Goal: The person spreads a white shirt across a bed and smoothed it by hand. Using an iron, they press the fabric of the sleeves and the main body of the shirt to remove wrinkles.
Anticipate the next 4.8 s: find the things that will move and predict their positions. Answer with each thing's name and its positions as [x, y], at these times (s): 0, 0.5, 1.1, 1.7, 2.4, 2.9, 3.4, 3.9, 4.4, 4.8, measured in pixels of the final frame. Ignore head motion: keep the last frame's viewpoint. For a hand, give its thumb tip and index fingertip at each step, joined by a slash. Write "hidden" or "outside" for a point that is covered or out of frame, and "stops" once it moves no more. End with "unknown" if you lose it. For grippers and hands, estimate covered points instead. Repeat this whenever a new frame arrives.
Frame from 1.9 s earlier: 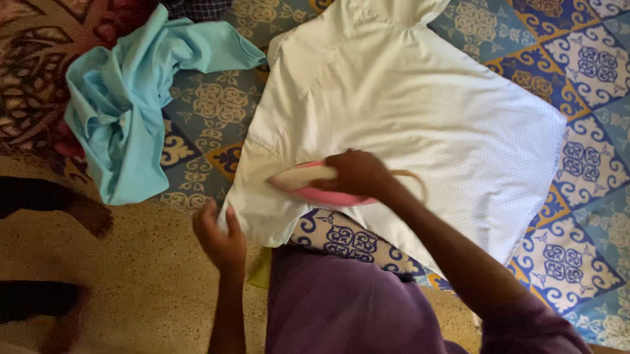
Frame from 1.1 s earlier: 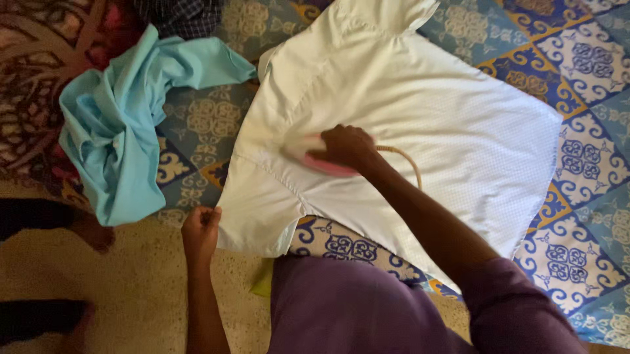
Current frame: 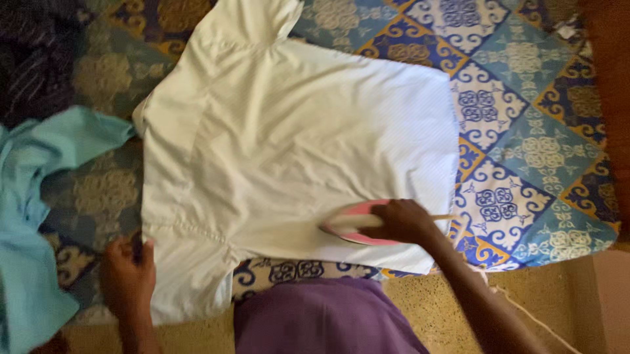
white short-sleeved shirt: [295, 157] [302, 144] [309, 151] [301, 157] [295, 153] [287, 160] [294, 154] [295, 156] [293, 147] [296, 147]
pink and white iron: [364, 222] [366, 180] [465, 188] [275, 192] [280, 162] [363, 133] [365, 123] [455, 121] [409, 149] [491, 155]
left hand: [153, 242]/[124, 242] [163, 197]/[155, 211] [169, 192]/[164, 204] [155, 196]/[155, 209] [147, 198]/[151, 213] [149, 198]/[151, 211] [155, 200]/[157, 216] [154, 199]/[154, 217] [149, 203]/[150, 219] [153, 200]/[148, 211]
right hand: [360, 233]/[375, 220] [354, 182]/[374, 182] [461, 172]/[475, 182] [259, 206]/[284, 186] [273, 162]/[290, 147] [351, 121]/[371, 121] [359, 112]/[376, 115] [455, 100]/[467, 117] [406, 134]/[422, 140] [507, 133]/[508, 152]

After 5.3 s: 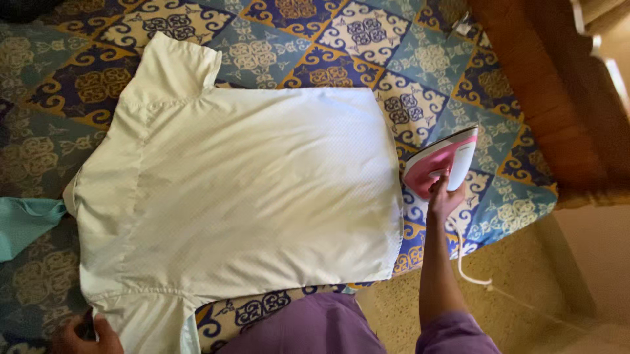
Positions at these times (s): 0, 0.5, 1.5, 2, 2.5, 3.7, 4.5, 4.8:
white short-sleeved shirt: [236, 192] [236, 192] [236, 192] [236, 192] [236, 192] [242, 197] [250, 212] [254, 211]
pink and white iron: [440, 164] [439, 169] [442, 175] [443, 178] [440, 171] stops
left hand: [92, 303]/[77, 313] [87, 322]/[76, 333] [87, 327]/[78, 332] [92, 331]/[80, 334] [93, 332]/[74, 333] [110, 322]/[103, 334] outside [105, 348]/outside
right hand: [446, 169]/[444, 171] [441, 176]/[441, 175] [441, 183]/[442, 179] [442, 182]/[446, 176] [439, 178]/[446, 167] [373, 270]/[366, 256] [394, 278]/[389, 275] [391, 261]/[389, 257]

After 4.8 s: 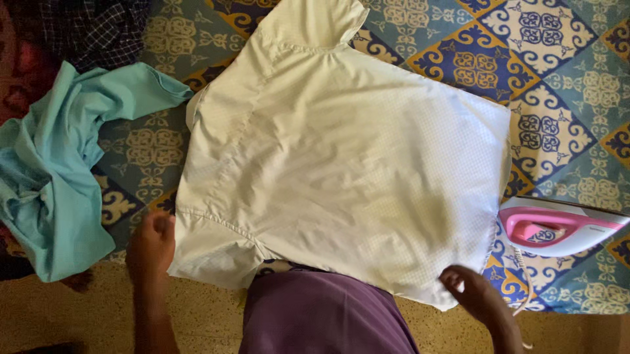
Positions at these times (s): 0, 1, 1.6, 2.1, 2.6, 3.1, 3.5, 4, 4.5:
pink and white iron: [558, 226] [559, 204] [388, 131] [311, 101] [320, 81] [355, 101] [436, 105] [304, 104] [317, 84]
left hand: [175, 218]/[163, 218] [306, 178]/[282, 147] [298, 175]/[274, 147] [301, 177]/[270, 149] stops
right hand: [444, 282]/[444, 277] [536, 212]/[559, 213] [389, 133]/[405, 128] [296, 96]/[321, 84] [306, 71]/[332, 64] [346, 90]/[370, 88] [431, 87]/[446, 94] [302, 105]/[324, 90] [302, 70]/[327, 63]

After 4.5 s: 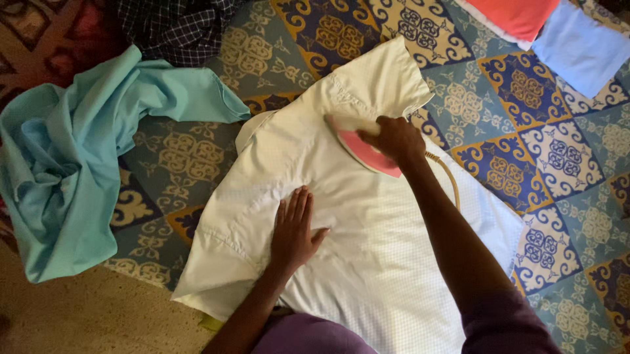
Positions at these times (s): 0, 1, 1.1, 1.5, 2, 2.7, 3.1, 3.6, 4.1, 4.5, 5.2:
white short-sleeved shirt: [354, 221] [354, 221] [354, 221] [354, 221] [349, 218] [345, 240] stops
pink and white iron: [366, 146] [514, 268] [522, 277] [507, 244] [460, 113] [360, 117] [366, 113] [340, 130] [386, 112] [405, 112] [353, 115]
left hand: [328, 228]/[308, 192] [326, 229]/[309, 192] [324, 229]/[308, 192] [314, 130]/[301, 111] [290, 144]/[282, 126] [274, 182]/[260, 169] stops
right hand: [361, 130]/[383, 131] [526, 250]/[535, 270] [534, 259]/[540, 279] [517, 236]/[529, 252] [456, 113]/[477, 114] [351, 111]/[372, 105] [361, 117]/[383, 108] [333, 132]/[355, 123] [382, 97]/[402, 100] [404, 95]/[421, 105] [355, 128]/[371, 116]

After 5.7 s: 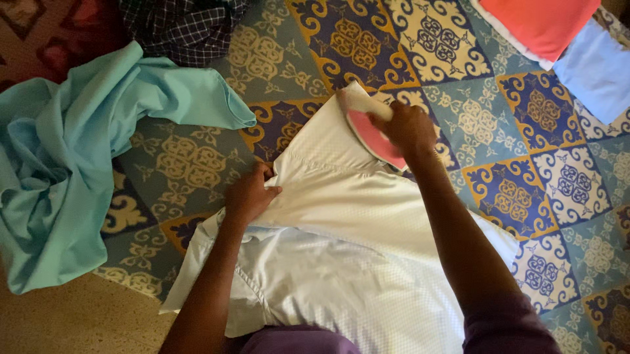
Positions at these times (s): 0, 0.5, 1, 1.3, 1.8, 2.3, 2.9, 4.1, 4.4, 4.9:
white short-sleeved shirt: [345, 246] [345, 248] [350, 249] [344, 253] [345, 253] [365, 266] [401, 219] [358, 227] [396, 237] [399, 232]
pink and white iron: [374, 129] [387, 125] [600, 240] [575, 323] [582, 327] stops
left hand: [280, 189]/[268, 174] [280, 190]/[266, 175] [271, 190]/[259, 173] [262, 185]/[248, 167] [269, 156]/[251, 147] [333, 104]/[324, 89] outside [348, 75]/[353, 42] [459, 84]/[472, 65] [464, 75]/[484, 63]
right hand: [366, 121]/[388, 117] [389, 109]/[406, 116] [601, 248]/[609, 256] [560, 322]/[567, 327] [538, 328]/[544, 333] [489, 249]/[496, 235] [565, 239]/[563, 236] [483, 293]/[488, 291] stops

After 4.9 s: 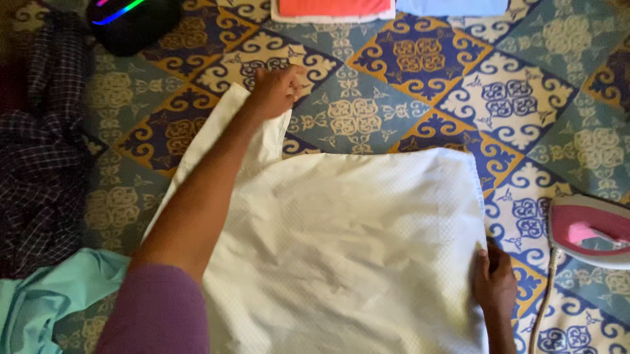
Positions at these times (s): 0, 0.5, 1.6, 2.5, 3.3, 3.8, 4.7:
white short-sleeved shirt: [335, 261] [308, 277] [308, 267] [298, 264] [295, 264] [291, 269] [297, 264]
left hand: [291, 94]/[298, 73] [125, 274]/[106, 260] [155, 353]/outside [163, 337]/[157, 350] [162, 340]/outside [158, 337]/outside [158, 340]/outside
right hand: [482, 251]/[491, 250] [481, 288]/[492, 284] outside/[499, 353] [486, 283]/[496, 276] [488, 248]/[495, 241] [456, 223]/[464, 222] [475, 233]/[480, 230]

